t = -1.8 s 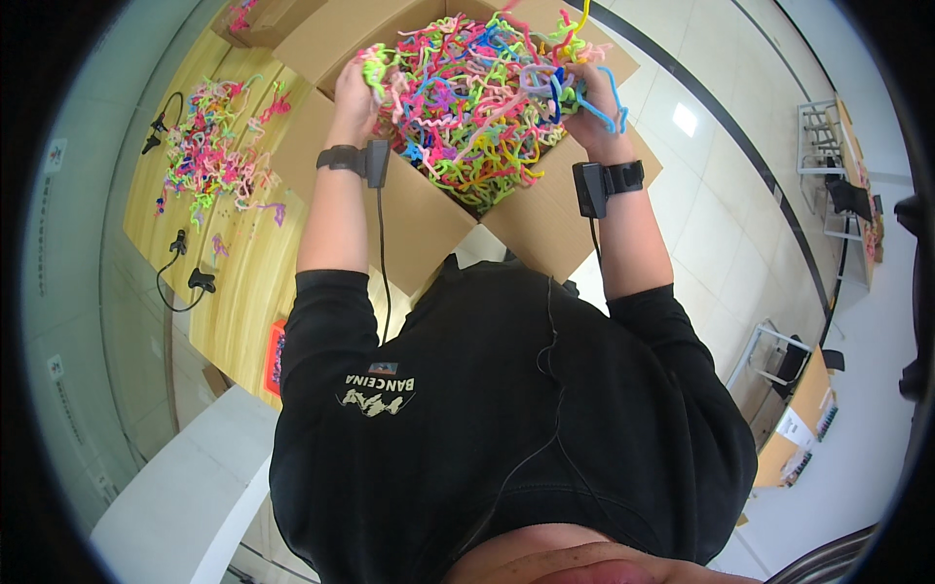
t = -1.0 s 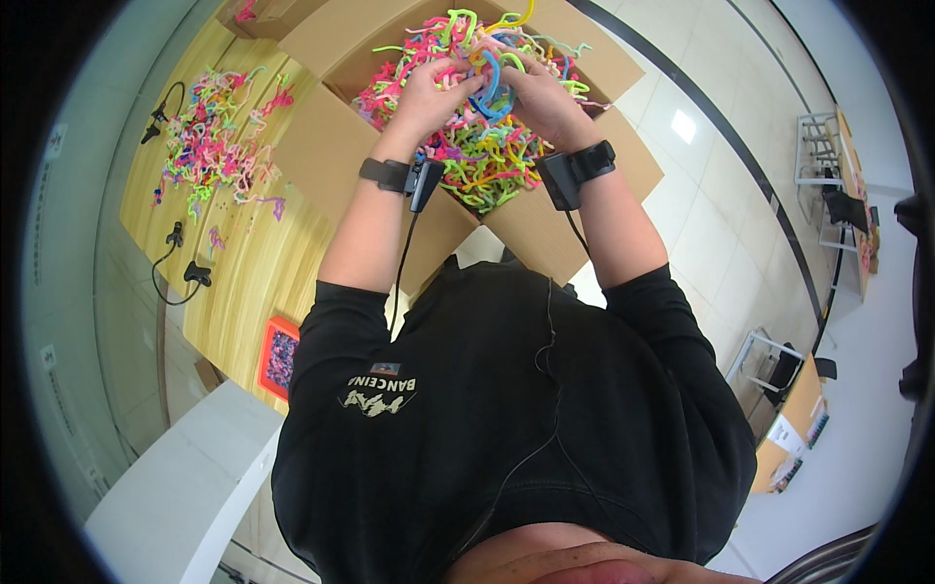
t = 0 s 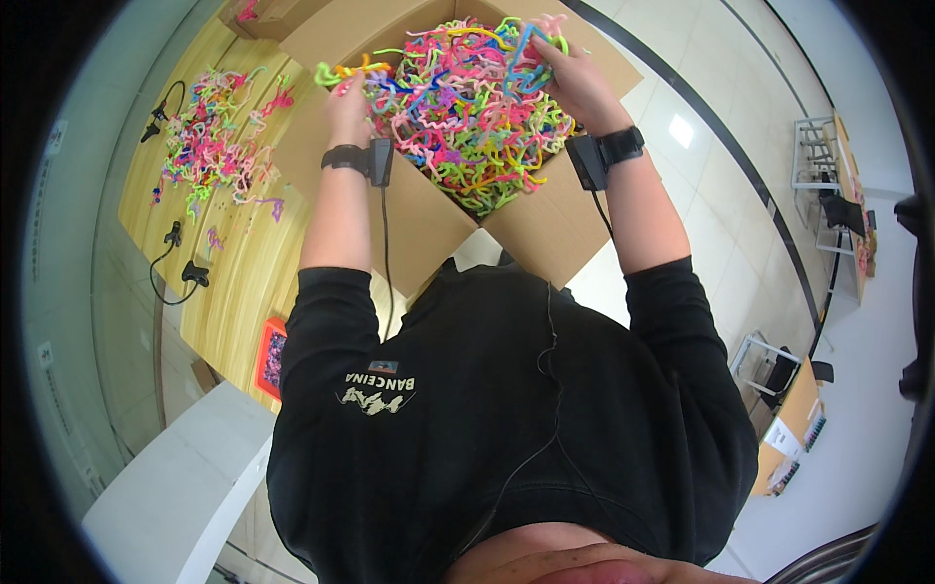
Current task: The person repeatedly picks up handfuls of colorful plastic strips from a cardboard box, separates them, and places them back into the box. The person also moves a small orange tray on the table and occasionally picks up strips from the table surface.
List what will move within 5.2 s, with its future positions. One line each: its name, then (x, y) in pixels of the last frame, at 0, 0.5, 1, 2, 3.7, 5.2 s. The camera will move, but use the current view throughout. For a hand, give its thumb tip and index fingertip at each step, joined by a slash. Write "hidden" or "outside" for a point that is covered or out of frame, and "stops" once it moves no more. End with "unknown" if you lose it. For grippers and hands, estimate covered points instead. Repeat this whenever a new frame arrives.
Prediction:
tangle of blue and multicolored strips: (519, 58) (481, 11) (430, 12) outside hidden hidden
small bunch of pink and green strips: hidden hidden hidden (374, 46) (466, 122) (481, 117)
left hand: (358, 70)/(359, 76) (373, 100)/(376, 104) (380, 103)/(370, 109) (398, 31)/(379, 18) (466, 126)/(459, 88) (433, 113)/(429, 103)
right hand: (542, 38)/(532, 35) outside outside outside (500, 118)/(501, 105) (532, 108)/(530, 101)

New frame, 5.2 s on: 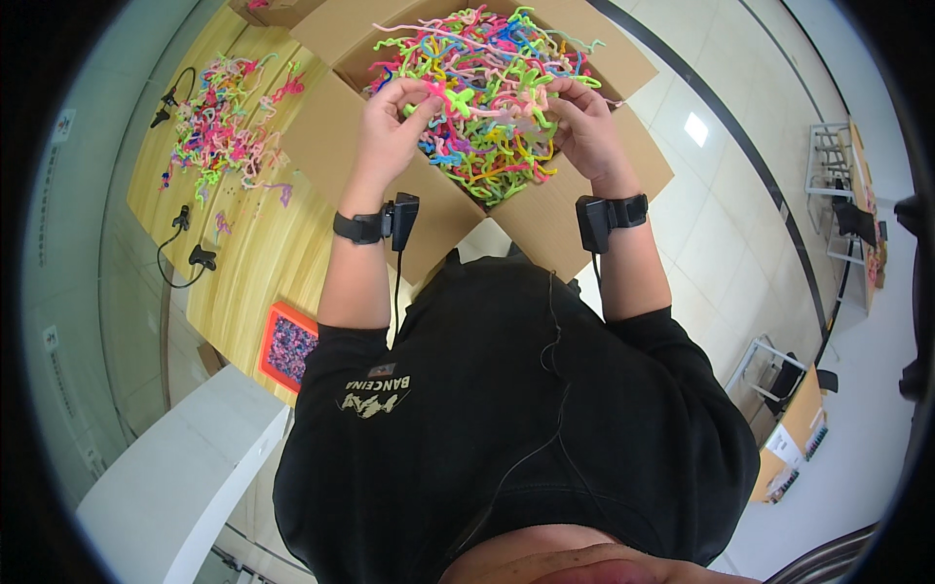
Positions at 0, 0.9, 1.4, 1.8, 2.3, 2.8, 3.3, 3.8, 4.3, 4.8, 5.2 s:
small bunch of pink and green strips: (489, 105) (453, 77) (429, 65) (435, 62) (356, 53) (417, 66) (389, 80) (443, 51) (500, 99) (531, 94) (550, 98)
left hand: (440, 100)/(437, 90) (347, 92)/(349, 88) (293, 69)/(298, 67) (296, 74)/(297, 74) (318, 68)/(319, 66) (377, 54)/(380, 50) (325, 61)/(325, 57) (352, 55)/(354, 52) (486, 87)/(486, 83) (381, 67)/(374, 65) (446, 83)/(440, 61)
right hand: (542, 98)/(540, 90) (583, 78)/(588, 68) (587, 66)/(588, 59) (622, 74)/(628, 68) (537, 75)/(537, 56) (460, 82)/(465, 75) (469, 116)/(473, 110) (506, 95)/(504, 90) (510, 88)/(498, 90) (538, 96)/(537, 97) (523, 102)/(524, 104)

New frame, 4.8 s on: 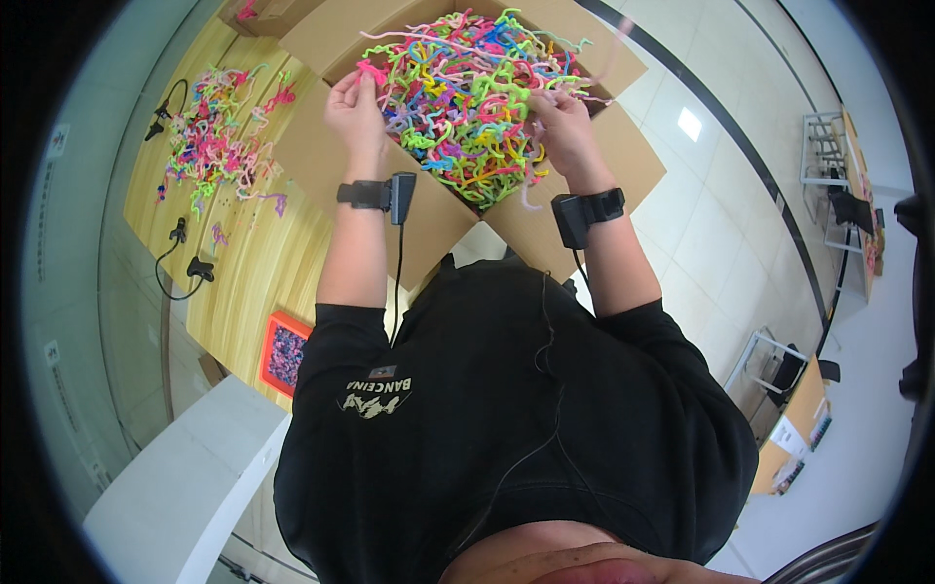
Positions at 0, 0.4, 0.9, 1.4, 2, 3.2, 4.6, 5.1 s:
open cardboard box: (473, 112) (473, 112) (473, 112) (473, 112) (473, 112) (484, 84) (450, 93) (434, 94)
small bunch of pink and green strips: (519, 96) (538, 99) (462, 102) (417, 100) hidden hidden hidden hidden
left hand: (368, 75)/(362, 73) (434, 89)/(428, 67) (455, 78)/(460, 82) (392, 75)/(399, 79) (370, 97)/(367, 99) (405, 106)/(362, 88) (373, 210)/(344, 190) (393, 159)/(371, 122)
right hand: (526, 98)/(525, 99) (511, 105)/(512, 107) (478, 131)/(484, 111) (492, 117)/(498, 113) (465, 39)/(477, 24) (607, 113)/(605, 98) (578, 152)/(606, 124) (421, 192)/(432, 185)

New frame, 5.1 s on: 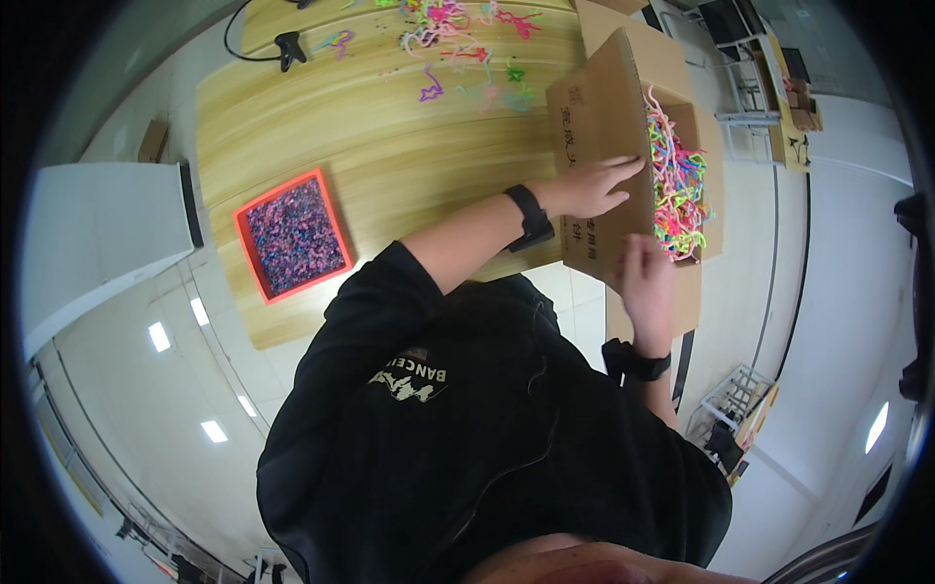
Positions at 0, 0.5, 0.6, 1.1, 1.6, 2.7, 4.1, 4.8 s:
bunch of teal, pink, green and purple strips: (479, 82) (479, 82) (479, 82) (479, 82) (483, 83) (478, 71) (473, 97) (710, 173)
left hand: (627, 196)/(643, 160) (655, 186)/(670, 179) (646, 172)/(658, 165) (478, 109)/(448, 69) (480, 107)/(473, 97) (472, 97)/(466, 58) (468, 97)/(467, 86) (694, 165)/(686, 163)
right hand: (634, 242)/(633, 242) (541, 144)/(559, 133) (529, 129)/(550, 116) (506, 105)/(524, 69) (499, 101)/(503, 78) (489, 96)/(490, 90) (481, 102)/(481, 90) (710, 179)/(702, 174)

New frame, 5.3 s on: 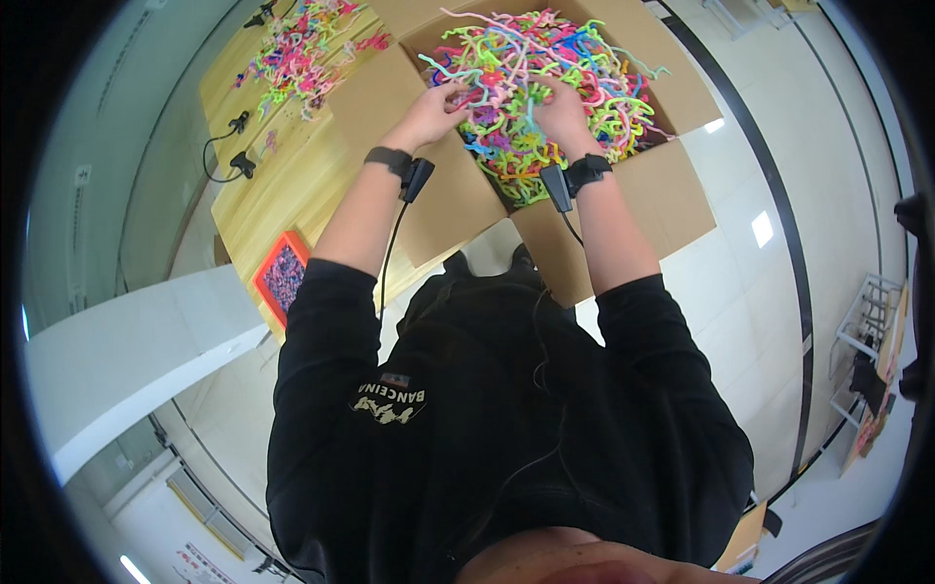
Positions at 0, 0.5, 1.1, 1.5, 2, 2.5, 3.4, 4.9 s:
orange tray of beads: (285, 279) (285, 279) (297, 277) (293, 259) (289, 242) stops
clump of pink, cream and lime strips: hidden hidden hidden hidden (318, 77) (292, 67) (291, 141) (394, 182)
mint green strip: hidden hidden hidden hidden hidden hidden (277, 162) (352, 161)
left hand: (466, 113)/(466, 88) (324, 203)/(324, 189) (331, 247)/(325, 248) (328, 236)/(322, 231) (309, 235)/(302, 224) (285, 237)/(285, 230) (278, 167)/(270, 144) (351, 175)/(351, 164)
right hand: (534, 106)/(532, 85) (544, 84)/(544, 72) (366, 127)/(374, 126) (324, 115)/(325, 97) (321, 89)/(327, 70) (289, 67)/(307, 50) (306, 121)/(305, 114) (378, 181)/(364, 161)

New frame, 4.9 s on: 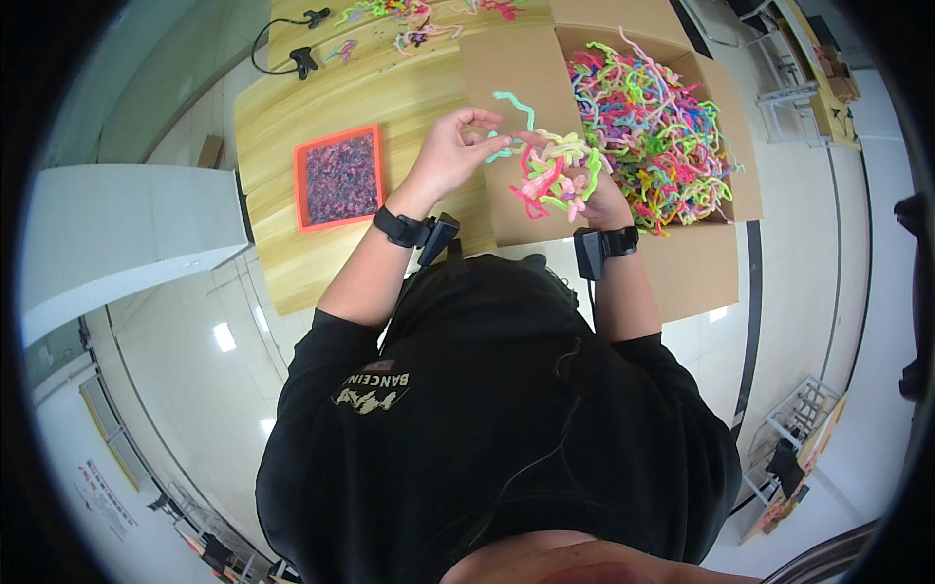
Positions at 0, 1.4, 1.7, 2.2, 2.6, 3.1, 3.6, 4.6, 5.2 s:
clump of pink, cream and lime strips: (555, 172) (629, 186) (681, 211) (664, 200) (655, 180) (678, 188) (693, 206) (690, 191) (681, 181)
mint green strip: (510, 126) (557, 130) (612, 74) hidden hidden hidden hidden hidden hidden
left hand: (506, 139)/(502, 126) (530, 118)/(532, 117) (600, 87)/(593, 76) (670, 194)/(678, 177) (660, 147)/(661, 144) (628, 97)/(630, 89) (617, 158)/(626, 128) (641, 126)/(646, 125) (674, 175)/(675, 172)
right hand: (556, 167)/(530, 134) (654, 178)/(615, 153) (709, 221)/(680, 181) (664, 207)/(669, 177) (658, 192)/(659, 187) (694, 209)/(690, 206) (720, 225)/(712, 218) (698, 209)/(697, 206) (676, 196)/(679, 193)

